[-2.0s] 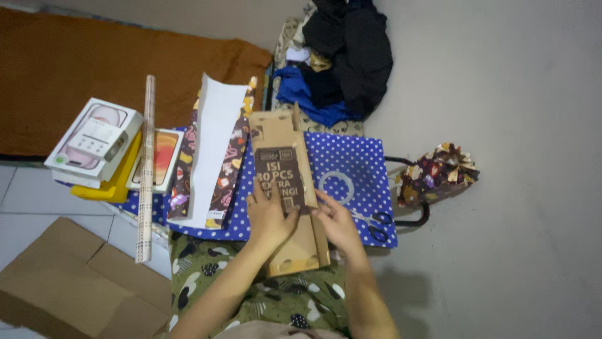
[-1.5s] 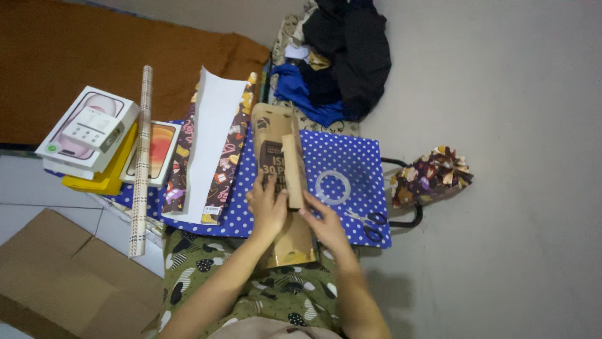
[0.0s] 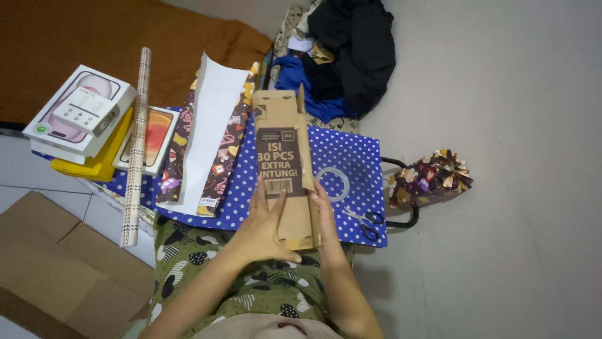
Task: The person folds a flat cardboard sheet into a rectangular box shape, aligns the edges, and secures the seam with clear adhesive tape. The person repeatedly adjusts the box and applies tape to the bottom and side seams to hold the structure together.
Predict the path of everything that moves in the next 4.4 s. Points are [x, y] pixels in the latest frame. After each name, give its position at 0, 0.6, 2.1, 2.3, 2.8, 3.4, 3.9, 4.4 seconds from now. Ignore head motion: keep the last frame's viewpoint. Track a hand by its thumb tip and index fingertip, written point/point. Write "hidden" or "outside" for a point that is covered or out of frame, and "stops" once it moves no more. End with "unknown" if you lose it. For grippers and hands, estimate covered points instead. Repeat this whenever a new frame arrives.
brown printed cardboard box: [285, 169] [277, 170] [294, 149] [294, 150] [292, 145] [304, 129] [292, 134] [289, 135]
left hand: [295, 261]/[279, 193] [280, 253]/[266, 195] [290, 226]/[279, 175] [286, 227]/[276, 170] [285, 206]/[291, 168] [274, 141]/[270, 146] [263, 165]/[264, 159] [275, 177]/[285, 174]
right hand: [314, 196]/[311, 179] [282, 206]/[295, 181] [281, 180]/[296, 156] [284, 182]/[298, 156] [297, 177]/[301, 160] [333, 188]/[335, 174] [281, 189]/[315, 159] [293, 176]/[306, 176]

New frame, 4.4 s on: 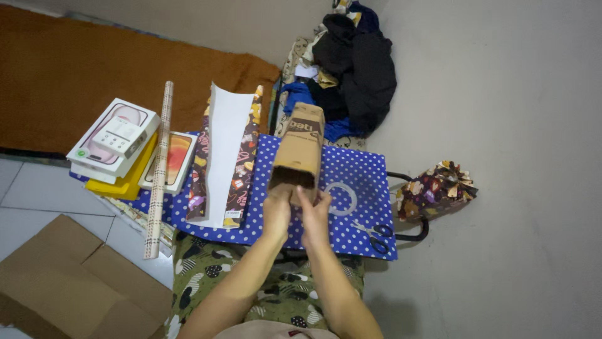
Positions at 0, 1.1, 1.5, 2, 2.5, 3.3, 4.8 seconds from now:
brown printed cardboard box: [298, 151] [299, 151] [295, 150] [291, 157] [288, 155] [286, 153] [288, 157]
left hand: [286, 191]/[296, 188] [280, 199]/[279, 195] [283, 195]/[287, 197] [279, 214]/[275, 202] [275, 218]/[267, 202] [283, 225]/[270, 204] [274, 206]/[267, 190]
right hand: [303, 189]/[315, 189] [328, 195]/[328, 183] [303, 201]/[302, 197] [290, 218]/[291, 213] [320, 219]/[325, 202] [301, 191]/[302, 179] [316, 201]/[317, 194]

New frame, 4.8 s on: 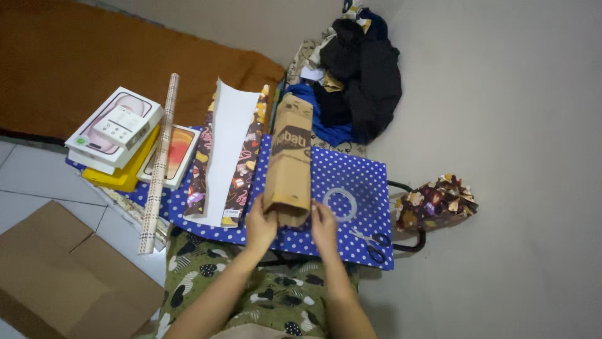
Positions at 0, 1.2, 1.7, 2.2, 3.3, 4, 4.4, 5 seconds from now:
brown printed cardboard box: [289, 160] [292, 131] [293, 121] [207, 67] [306, 100] [294, 103] [281, 119] [291, 106]
clear adhesive tape roll: [340, 204] [311, 205] [299, 187] [236, 186] [319, 200] [307, 204] [305, 200] [299, 206]
brown patterned wrapping paper sheet: [227, 155] [227, 155] [227, 155] [234, 191] [197, 177] stops
left hand: [272, 208]/[265, 191] [294, 174]/[293, 164] [279, 158]/[279, 152] [211, 150]/[199, 134] [292, 166]/[292, 147] [287, 168]/[288, 154] [286, 169]/[287, 170] [280, 176]/[280, 158]
right hand: [314, 205]/[315, 199] [327, 211]/[335, 196] [340, 195]/[340, 181] [248, 210]/[251, 209] [337, 210]/[349, 198] [311, 220]/[324, 206] [314, 219]/[329, 208] [313, 203]/[311, 186]

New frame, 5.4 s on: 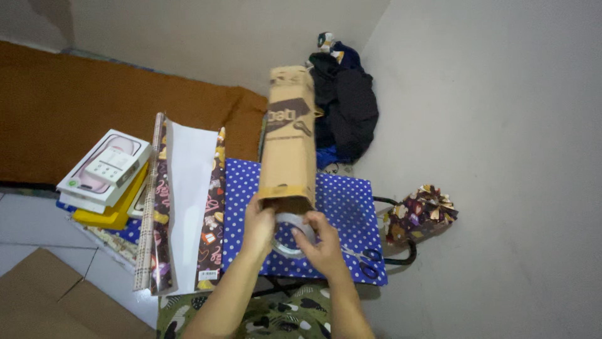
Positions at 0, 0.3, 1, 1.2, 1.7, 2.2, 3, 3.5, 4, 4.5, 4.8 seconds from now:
brown printed cardboard box: [289, 138] [285, 147] [289, 145] [278, 148] [272, 132] [278, 141] [248, 130] [262, 131] [245, 120] [252, 117] [230, 127]
clear adhesive tape roll: [292, 235] [294, 238] [289, 238] [287, 231] [286, 231] [290, 239] [293, 241] [273, 244] [278, 237] [279, 242] [271, 233]
left hand: [276, 206]/[277, 188] [275, 207]/[276, 194] [275, 211]/[277, 194] [270, 204]/[271, 195] [270, 203]/[267, 189] [271, 209]/[271, 193] [269, 198]/[269, 188] [253, 212]/[250, 190] [256, 199]/[244, 186] [259, 203]/[247, 183] [244, 204]/[232, 185]
right hand: [296, 231]/[305, 220] [296, 231]/[305, 227] [291, 233]/[288, 219] [299, 236]/[298, 218] [293, 226]/[292, 213] [294, 234]/[302, 226] [302, 231]/[309, 223] [288, 238]/[286, 233] [280, 236]/[291, 227] [277, 233]/[284, 227] [278, 237]/[285, 234]

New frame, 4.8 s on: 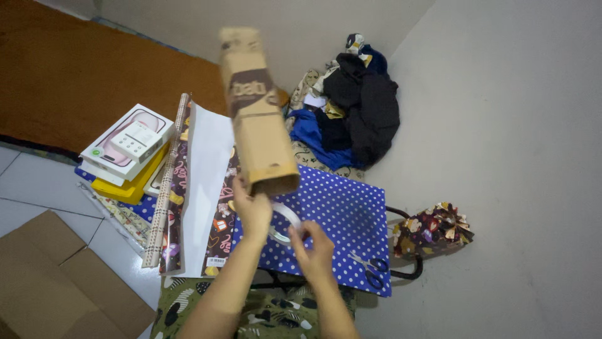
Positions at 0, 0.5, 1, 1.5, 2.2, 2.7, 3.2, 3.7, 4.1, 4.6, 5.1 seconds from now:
brown printed cardboard box: [258, 113] [280, 117] [259, 114] [278, 117] [286, 121] [290, 120] [295, 125] [277, 129] [284, 126] [284, 137] [287, 138]
clear adhesive tape roll: [284, 224] [290, 233] [286, 224] [309, 234] [292, 230] [294, 230] [300, 233] [296, 230] [301, 233] [299, 229] [298, 228]
left hand: [261, 192]/[252, 171] [272, 189]/[265, 178] [260, 186]/[253, 172] [273, 195]/[273, 181] [272, 200]/[273, 177] [272, 195]/[273, 175] [282, 201]/[280, 178] [271, 195]/[271, 184] [284, 195]/[280, 181] [279, 199]/[279, 184] [279, 195]/[282, 191]
right hand: [292, 230]/[299, 227] [291, 230]/[290, 215] [294, 241]/[304, 230] [322, 229]/[319, 214] [300, 238]/[303, 224] [307, 239]/[313, 232] [318, 236]/[318, 223] [301, 250]/[317, 236] [315, 233]/[311, 217] [304, 243]/[317, 233] [307, 237]/[318, 236]

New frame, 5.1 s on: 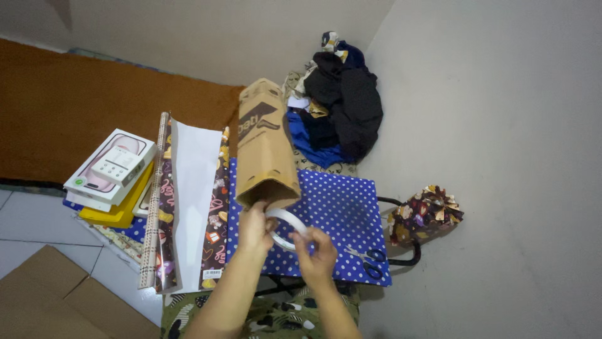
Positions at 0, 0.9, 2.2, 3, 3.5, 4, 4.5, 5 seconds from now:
brown printed cardboard box: [265, 143] [254, 123] [272, 124] [258, 113] [260, 121] [270, 138] [274, 136] [277, 131]
clear adhesive tape roll: [287, 230] [289, 242] [283, 227] [293, 229] [287, 238] stops
left hand: [265, 200]/[268, 195] [260, 201]/[260, 181] [261, 208]/[259, 180] [275, 207]/[261, 191] [260, 211]/[253, 185] [261, 207]/[259, 190] [262, 203]/[262, 189] [265, 209]/[264, 186]
right hand: [296, 237]/[308, 234] [302, 240]/[298, 229] [295, 228]/[298, 221] [307, 217]/[312, 209] [302, 237]/[306, 229] [301, 234]/[301, 228] [297, 236]/[302, 231] [303, 239]/[306, 230]

